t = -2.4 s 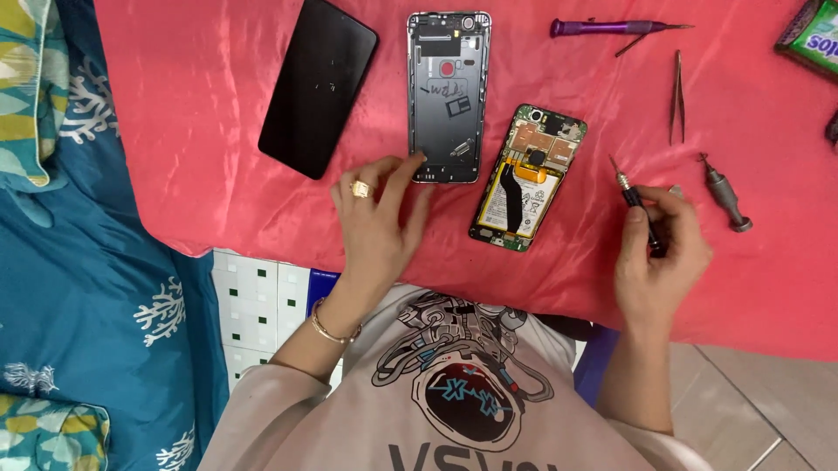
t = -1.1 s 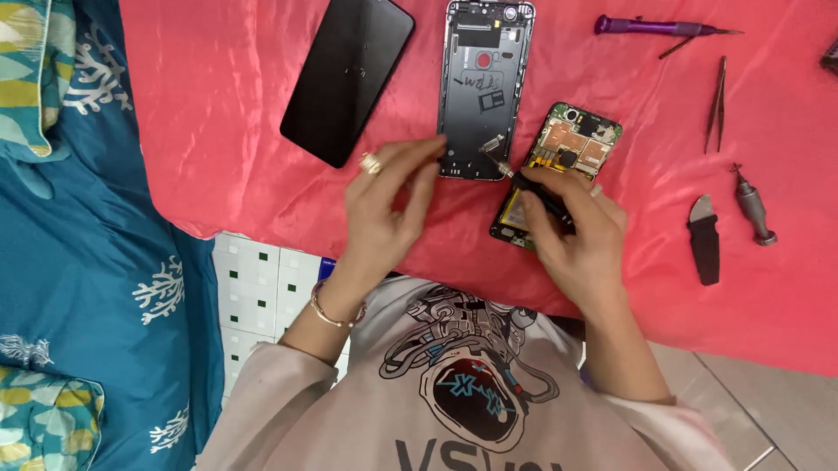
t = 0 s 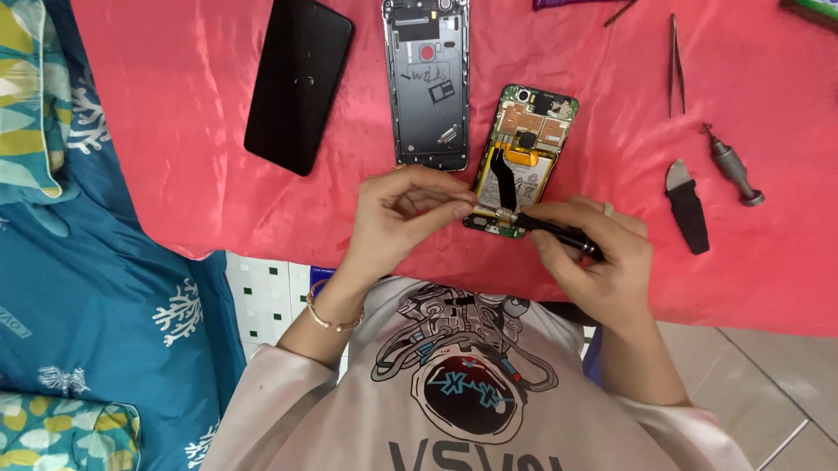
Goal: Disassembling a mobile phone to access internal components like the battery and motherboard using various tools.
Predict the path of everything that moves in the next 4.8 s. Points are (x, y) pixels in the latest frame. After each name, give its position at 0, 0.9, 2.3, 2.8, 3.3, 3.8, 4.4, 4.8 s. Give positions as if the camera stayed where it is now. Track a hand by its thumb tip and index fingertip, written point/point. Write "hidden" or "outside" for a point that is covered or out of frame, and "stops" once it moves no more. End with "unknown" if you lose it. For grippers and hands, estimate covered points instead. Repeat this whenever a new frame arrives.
black precision screwdriver: (543, 229) (561, 246) (562, 250) (566, 252) (569, 256) (565, 255) (569, 252) (577, 245)
left hand: (464, 212)/(463, 189) (483, 230)/(490, 207) (483, 245)/(493, 221) (482, 245)/(489, 215) (488, 250)/(493, 221) (488, 250)/(490, 223) (495, 251)/(498, 227) (498, 234)/(511, 218)
right hand: (530, 225)/(527, 210) (549, 242)/(545, 232) (551, 262)/(552, 240) (553, 266)/(557, 240) (556, 270)/(556, 246) (556, 268)/(556, 245) (560, 256)/(557, 248) (568, 247)/(560, 237)

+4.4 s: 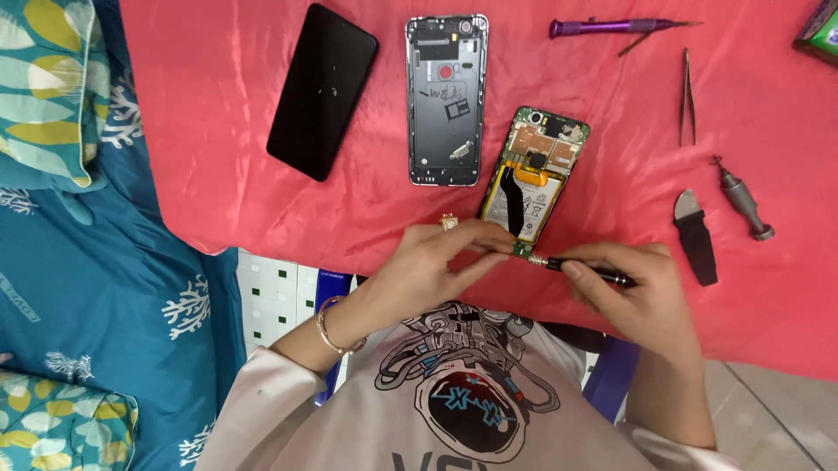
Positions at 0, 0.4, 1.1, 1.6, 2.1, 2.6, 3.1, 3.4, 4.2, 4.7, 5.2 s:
black precision screwdriver: (576, 268) (584, 261) (587, 253) (607, 242) (607, 243) (607, 243) (609, 263) (613, 267) (608, 275) (605, 276) (598, 277)
left hand: (502, 264)/(506, 240) (506, 248)/(519, 232) (508, 241)/(515, 218) (496, 222)/(504, 208) (512, 228)/(521, 217) (516, 228)/(526, 215) (540, 248)/(546, 229) (535, 246)/(546, 234) (529, 251)/(539, 241) (531, 259)/(537, 246) (528, 260)/(534, 247)
right hand: (568, 272)/(564, 264) (576, 264)/(567, 254) (577, 263)/(575, 246) (592, 251)/(597, 233) (595, 247)/(601, 233) (595, 248)/(600, 235) (596, 269)/(604, 253) (600, 273)/(604, 258) (595, 280)/(603, 264) (589, 288)/(610, 263) (582, 285)/(592, 264)

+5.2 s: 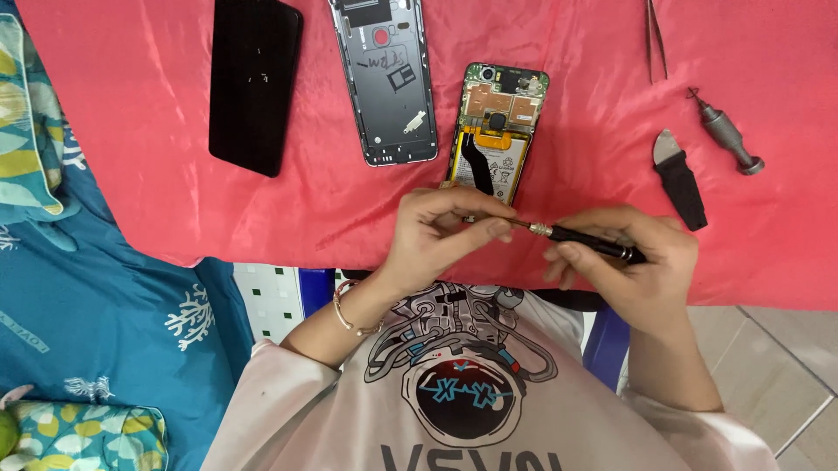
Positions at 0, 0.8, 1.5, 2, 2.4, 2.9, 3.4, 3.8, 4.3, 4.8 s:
black precision screwdriver: (579, 239) (613, 191) (592, 154) (577, 150) (558, 144) (568, 152) (574, 150) (573, 148) (538, 139) (540, 137)
left hand: (501, 231)/(505, 216) (504, 179)/(508, 144) (514, 166)/(514, 112) (517, 167)/(519, 114) (515, 166)/(517, 116) (515, 167)/(517, 115) stops
right hand: (563, 250)/(572, 227) (590, 195)/(595, 176) (580, 157)/(586, 135) (574, 161)/(578, 137) (560, 142)/(568, 131) (569, 160)/(556, 132) (573, 159)/(569, 135) (576, 157)/(568, 131) (566, 142)/(578, 141) (571, 146)/(578, 134)

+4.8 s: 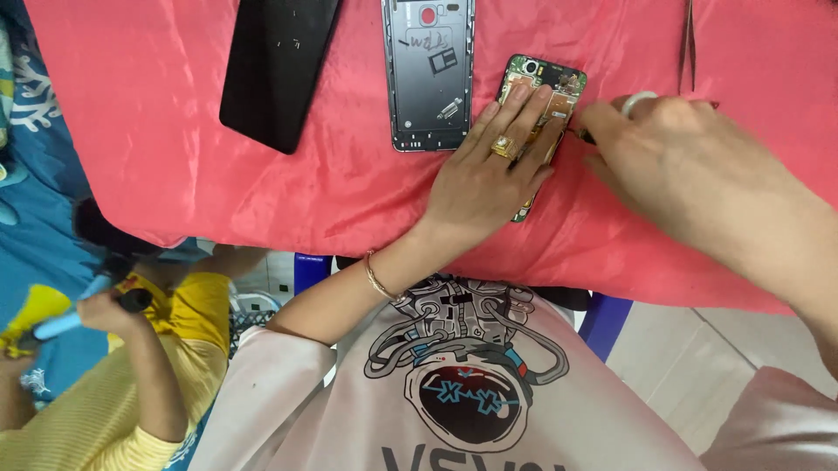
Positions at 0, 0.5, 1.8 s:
right hand: (617, 146)/(624, 135) (590, 139)/(635, 145) (639, 138)/(624, 122)

